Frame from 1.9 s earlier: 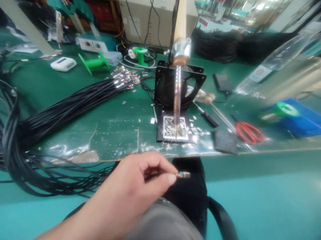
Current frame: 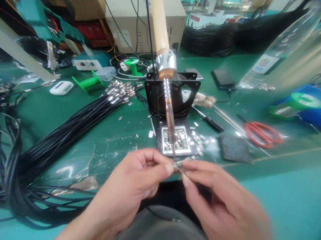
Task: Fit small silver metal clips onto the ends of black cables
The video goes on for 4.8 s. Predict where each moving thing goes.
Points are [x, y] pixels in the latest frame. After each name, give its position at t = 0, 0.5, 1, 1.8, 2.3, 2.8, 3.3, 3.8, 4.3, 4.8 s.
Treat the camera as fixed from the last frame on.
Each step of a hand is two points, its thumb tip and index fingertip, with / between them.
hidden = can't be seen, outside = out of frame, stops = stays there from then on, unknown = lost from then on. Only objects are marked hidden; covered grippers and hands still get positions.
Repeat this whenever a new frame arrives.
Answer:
right hand: [192, 177]/[184, 179] [192, 173]/[184, 176] [190, 171]/[182, 173] [190, 168]/[181, 171] stops

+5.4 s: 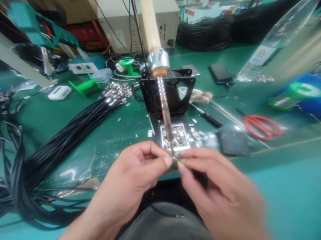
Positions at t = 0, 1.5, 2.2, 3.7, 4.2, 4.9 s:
right hand: [187, 164]/[180, 168] [186, 163]/[180, 168] [183, 151]/[186, 165] [179, 149]/[183, 159] [179, 150]/[183, 160] [179, 150]/[182, 157]

